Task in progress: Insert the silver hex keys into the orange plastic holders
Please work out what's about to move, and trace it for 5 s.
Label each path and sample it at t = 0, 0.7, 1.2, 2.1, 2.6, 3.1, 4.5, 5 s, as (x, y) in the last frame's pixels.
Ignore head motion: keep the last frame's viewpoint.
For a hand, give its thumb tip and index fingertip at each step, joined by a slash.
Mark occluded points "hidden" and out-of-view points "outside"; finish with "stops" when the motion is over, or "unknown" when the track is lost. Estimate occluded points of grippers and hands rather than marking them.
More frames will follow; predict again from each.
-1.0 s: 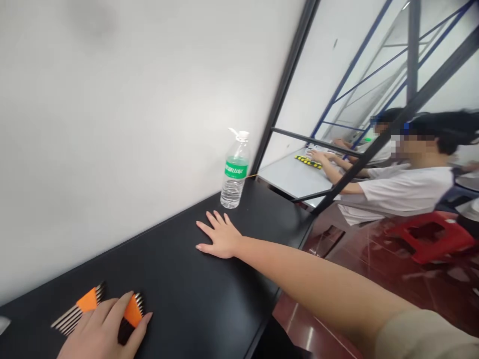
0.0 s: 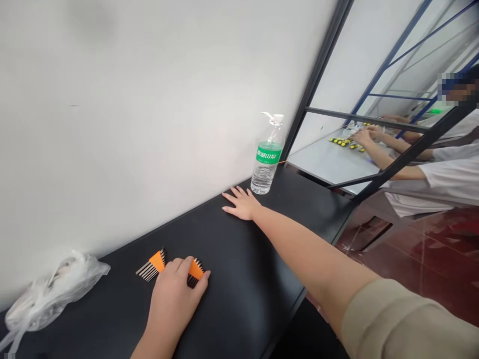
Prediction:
orange plastic hex key holder: (196, 269) (196, 268) (194, 271) (199, 263) (199, 260) (198, 265) (196, 271) (196, 272)
bunch of silver hex keys: (195, 274) (195, 272) (192, 276) (199, 264) hidden hidden (232, 224) (232, 224)
left hand: (203, 271)/(196, 263) (203, 270)/(196, 261) (203, 272)/(196, 266) (207, 267)/(199, 252) (203, 263)/(199, 257) (204, 265)/(200, 261) (208, 269)/(197, 272) (208, 270)/(197, 271)
right hand: (223, 208)/(224, 193) (223, 208)/(224, 194) (225, 209)/(224, 196) (203, 242)/(197, 238) (190, 250)/(206, 260) (187, 250)/(206, 264) (232, 204)/(237, 206) (237, 213)/(235, 213)

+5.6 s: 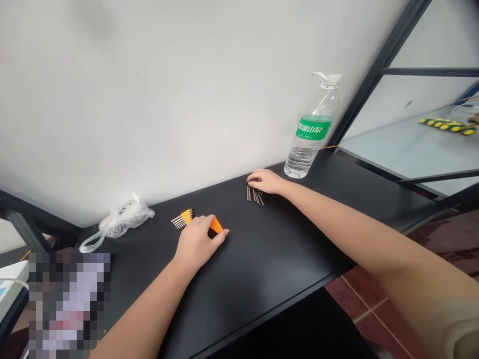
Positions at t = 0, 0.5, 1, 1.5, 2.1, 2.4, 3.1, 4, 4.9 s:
orange plastic hex key holder: (216, 225) (218, 225) (217, 188) stops
largest silver hex key: (248, 192) (248, 191) (225, 177) stops
left hand: (224, 230)/(216, 225) (227, 233)/(220, 221) (226, 192)/(217, 183) (226, 195)/(219, 184) (223, 190)/(219, 187) (221, 189)/(218, 186) (222, 189)/(218, 186) (226, 192)/(222, 188) (225, 190)/(222, 187)
right hand: (251, 183)/(248, 182) (255, 186)/(250, 186) (233, 177)/(228, 177) (238, 178)/(233, 178) stops

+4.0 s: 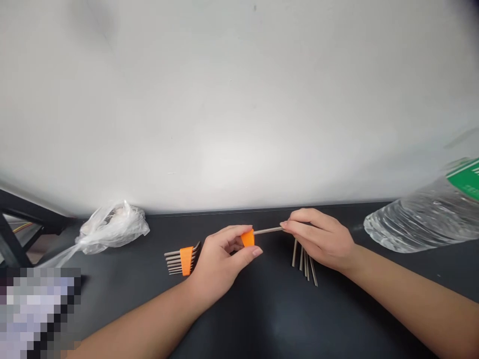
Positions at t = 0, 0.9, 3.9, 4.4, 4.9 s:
largest silver hex key: (270, 230) (271, 226) (258, 237) (261, 240) (236, 223)
left hand: (261, 249)/(254, 229) (261, 248)/(255, 229) (267, 257)/(259, 233) (265, 253)/(258, 235) (232, 227)/(240, 218)

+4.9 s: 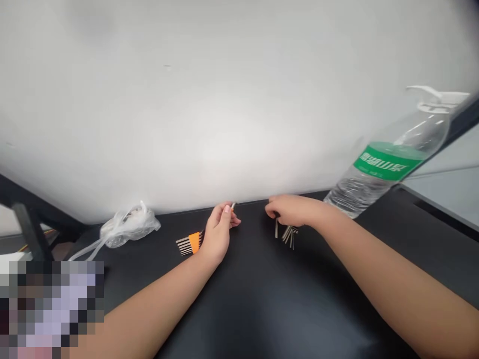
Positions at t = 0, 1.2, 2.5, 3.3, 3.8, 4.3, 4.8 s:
orange plastic hex key holder: hidden (242, 219) (241, 220) (242, 220) (248, 223) (243, 232) (251, 234)
largest silver hex key: (233, 206) (244, 208) (245, 211) (245, 208) hidden hidden hidden
large silver hex key: hidden (252, 206) (256, 208) (253, 208) (257, 211) (259, 216) (260, 222)
left hand: (230, 206)/(235, 205) (250, 224)/(245, 208) (251, 227)/(248, 210) (250, 226)/(248, 208) (254, 230)/(253, 211) (255, 240)/(250, 214) (260, 242)/(254, 213)

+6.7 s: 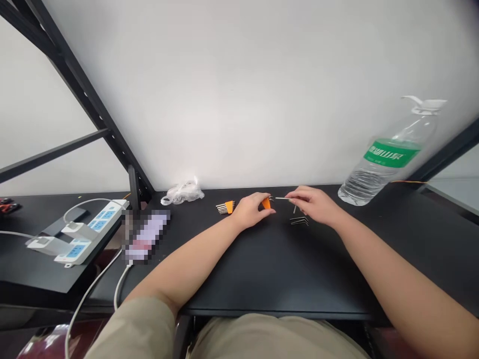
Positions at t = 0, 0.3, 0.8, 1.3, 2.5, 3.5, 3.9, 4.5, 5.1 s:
thin silver hex key: (295, 208) hidden hidden hidden (277, 201) (276, 201) (278, 201) (277, 202) (279, 205)
right hand: (291, 199)/(286, 200) (286, 200)/(279, 201) (288, 201)/(279, 202) (282, 209)/(274, 204) (285, 204)/(279, 205) stops

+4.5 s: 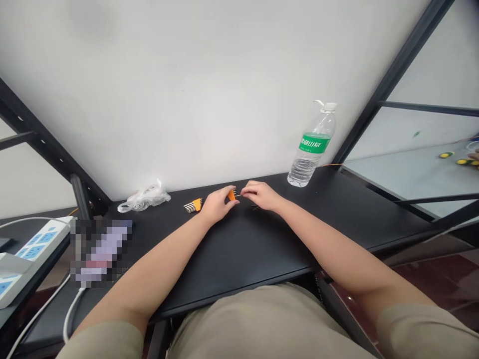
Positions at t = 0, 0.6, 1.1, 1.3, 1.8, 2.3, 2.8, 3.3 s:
small silver hex key: hidden hidden (257, 205) (257, 205) (245, 198) (242, 199) stops
left hand: (238, 202)/(236, 187) (240, 206)/(240, 191) (240, 204)/(242, 196) (239, 203)/(242, 199) (239, 204)/(237, 184) (239, 204)/(238, 186) (240, 207)/(239, 189) (240, 208)/(243, 192)
right hand: (246, 195)/(241, 196) (246, 196)/(242, 199) (257, 198)/(254, 197) (265, 206)/(262, 206) (253, 205)/(251, 204) (248, 203)/(247, 203) (245, 202)/(246, 206) (244, 203)/(243, 207)

